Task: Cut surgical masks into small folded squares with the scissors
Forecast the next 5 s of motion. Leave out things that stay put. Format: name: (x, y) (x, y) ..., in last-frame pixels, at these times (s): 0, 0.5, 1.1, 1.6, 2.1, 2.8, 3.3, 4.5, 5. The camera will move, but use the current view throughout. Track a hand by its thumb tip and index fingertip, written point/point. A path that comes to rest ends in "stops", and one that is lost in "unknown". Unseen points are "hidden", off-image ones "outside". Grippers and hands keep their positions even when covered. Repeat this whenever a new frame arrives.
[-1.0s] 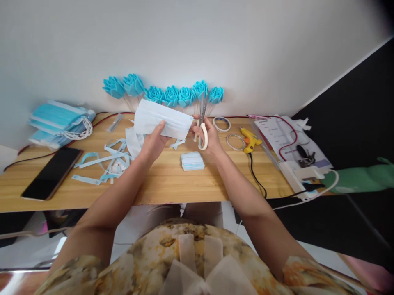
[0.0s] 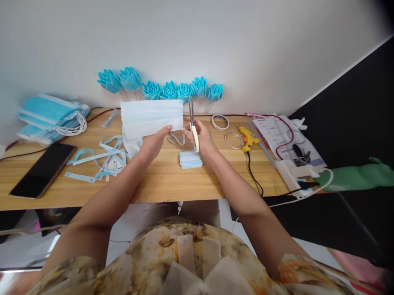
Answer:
white-handled scissors: (193, 127) (185, 137) (182, 133) stops
pale pleated surgical mask sheet: (153, 118) (135, 109) (140, 114) (142, 116) (146, 120) stops
left hand: (171, 125)/(168, 125) (155, 111)/(153, 117) (162, 116)/(160, 126) (164, 118)/(162, 129) (170, 122)/(168, 126) (170, 122)/(168, 127) (169, 122)/(168, 128) (167, 120)/(165, 131) (167, 120)/(165, 131)
right hand: (180, 130)/(184, 120) (174, 143)/(174, 139) (171, 134)/(171, 133) (175, 135)/(173, 134) stops

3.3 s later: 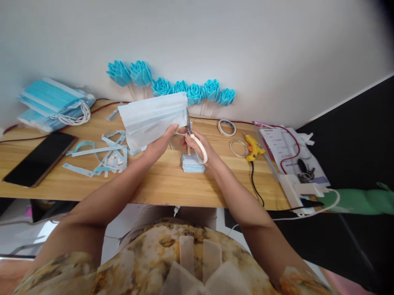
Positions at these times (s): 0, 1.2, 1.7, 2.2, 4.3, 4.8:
pale pleated surgical mask sheet: (153, 119) (155, 116) (155, 117) hidden (161, 117) hidden
right hand: (184, 136)/(179, 134) (184, 136)/(179, 133) (183, 136)/(179, 133) (182, 137)/(178, 134) (186, 135)/(186, 142) (185, 135)/(187, 142)

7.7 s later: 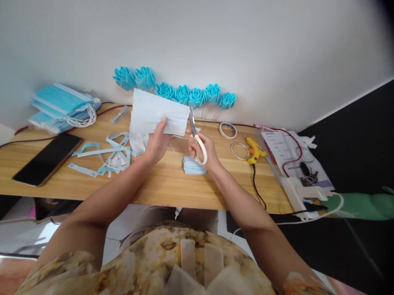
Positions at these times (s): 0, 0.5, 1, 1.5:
white-handled scissors: (196, 137) (195, 137) (189, 142) (210, 128)
left hand: (165, 115)/(171, 111) (168, 115)/(165, 103) (168, 116)/(163, 105) (173, 121)/(168, 108)
right hand: (186, 137)/(184, 133) (184, 138)/(182, 133) (180, 142)/(176, 140) (197, 130)/(199, 124)

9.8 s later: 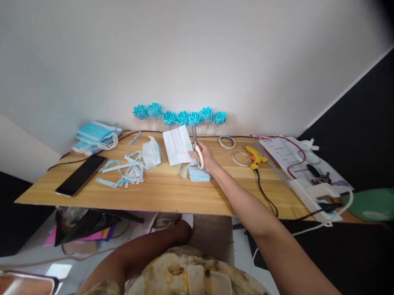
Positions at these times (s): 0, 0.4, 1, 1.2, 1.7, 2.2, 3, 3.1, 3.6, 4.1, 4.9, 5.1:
white-handled scissors: (197, 148) (199, 147) (206, 138) (210, 137) (217, 130) (206, 139) (206, 137) (205, 138) (207, 138) (209, 136) stops
pale pleated surgical mask sheet: (179, 145) (180, 143) (182, 133) (184, 134) (191, 138) (183, 137) (182, 129) (180, 128) (181, 124) (187, 130) (190, 139) (187, 138)
right hand: (186, 154)/(190, 145) (188, 152)/(192, 143) (194, 143)/(197, 134) (199, 139)/(200, 133) (205, 131)/(209, 125) (194, 142)/(198, 134) (195, 139)/(197, 133) (194, 140)/(195, 133) (194, 141)/(199, 133) (197, 139)/(201, 131) stops

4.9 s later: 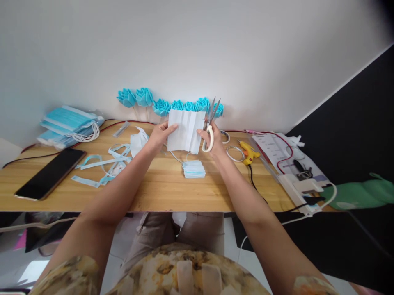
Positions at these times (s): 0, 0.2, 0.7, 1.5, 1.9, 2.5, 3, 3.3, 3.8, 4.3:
pale pleated surgical mask sheet: (185, 131) (182, 130) (183, 133) (181, 136) (180, 134) (183, 135) (182, 135) (180, 132) (184, 127) (179, 119)
left hand: (179, 124)/(178, 126) (175, 122)/(174, 125) (178, 123)/(177, 126) (176, 122)/(174, 124) (170, 116)/(171, 122) (172, 118)/(176, 124) (170, 117)/(175, 124) unknown

